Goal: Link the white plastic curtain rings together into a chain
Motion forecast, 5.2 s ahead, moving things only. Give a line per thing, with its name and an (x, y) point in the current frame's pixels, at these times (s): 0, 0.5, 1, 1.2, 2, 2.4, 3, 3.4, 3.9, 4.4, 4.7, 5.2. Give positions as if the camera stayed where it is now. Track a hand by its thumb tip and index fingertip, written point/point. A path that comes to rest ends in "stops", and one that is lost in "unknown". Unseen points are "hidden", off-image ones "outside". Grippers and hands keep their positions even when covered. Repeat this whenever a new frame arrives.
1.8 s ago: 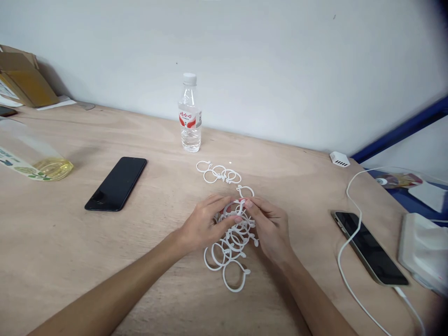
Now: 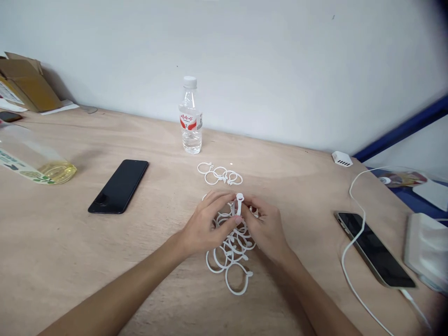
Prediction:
white plastic curtain ring: (237, 178) (237, 178) (237, 178) (237, 178) (241, 189) (242, 195) (243, 187) (244, 184) (259, 180) (230, 199) (231, 199) (235, 205)
white plastic curtain ring: (230, 176) (230, 176) (230, 176) (230, 176) (236, 184) (243, 189) (242, 185) stops
white plastic curtain ring: (221, 173) (221, 173) (221, 173) (221, 173) (226, 175) (232, 181) stops
left hand: (238, 218)/(242, 197) (232, 214)/(240, 197) (233, 213)/(241, 200) (232, 213)/(241, 201) (232, 212)/(236, 204) (232, 210)/(237, 203) (231, 209)/(236, 203) (232, 209)/(236, 203) (235, 208)/(234, 190) (234, 209)/(232, 190) (234, 212)/(234, 191) (239, 215)/(239, 198)
right hand: (239, 202)/(230, 198) (239, 201)/(235, 197) (239, 199)/(235, 198) (239, 200)/(235, 200) (249, 192)/(248, 196) (251, 199)/(253, 204) (251, 195)/(251, 200) (251, 193)/(251, 198) (265, 182)/(263, 186) (236, 201)/(235, 210) (245, 199)/(240, 191) (244, 202)/(237, 199)

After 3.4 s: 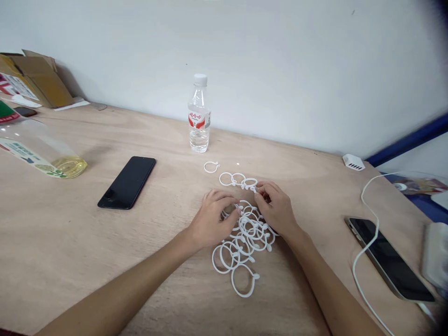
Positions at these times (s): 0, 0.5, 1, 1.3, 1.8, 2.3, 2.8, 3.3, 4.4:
white plastic curtain ring: (251, 185) (268, 182) (238, 200) (239, 200) (243, 206) (243, 208) hidden hidden hidden
white plastic curtain ring: (249, 183) (251, 185) (251, 185) (251, 185) (251, 185) (251, 185) (256, 189) (251, 199) (244, 208)
left hand: (239, 210)/(243, 204) (243, 209)/(241, 190) (242, 210)/(240, 191) (242, 213)/(242, 192) (247, 216)/(247, 199) (246, 215)/(245, 205) (250, 228)/(250, 207) (251, 223)/(246, 187) (244, 216)/(250, 208)
right hand: (259, 194)/(259, 200) (274, 183)/(273, 187) (244, 202)/(243, 211) (253, 201)/(248, 192) (252, 204)/(244, 199) (252, 206)/(244, 204) (254, 193)/(249, 191) (253, 203)/(250, 203) (249, 196)/(246, 199)

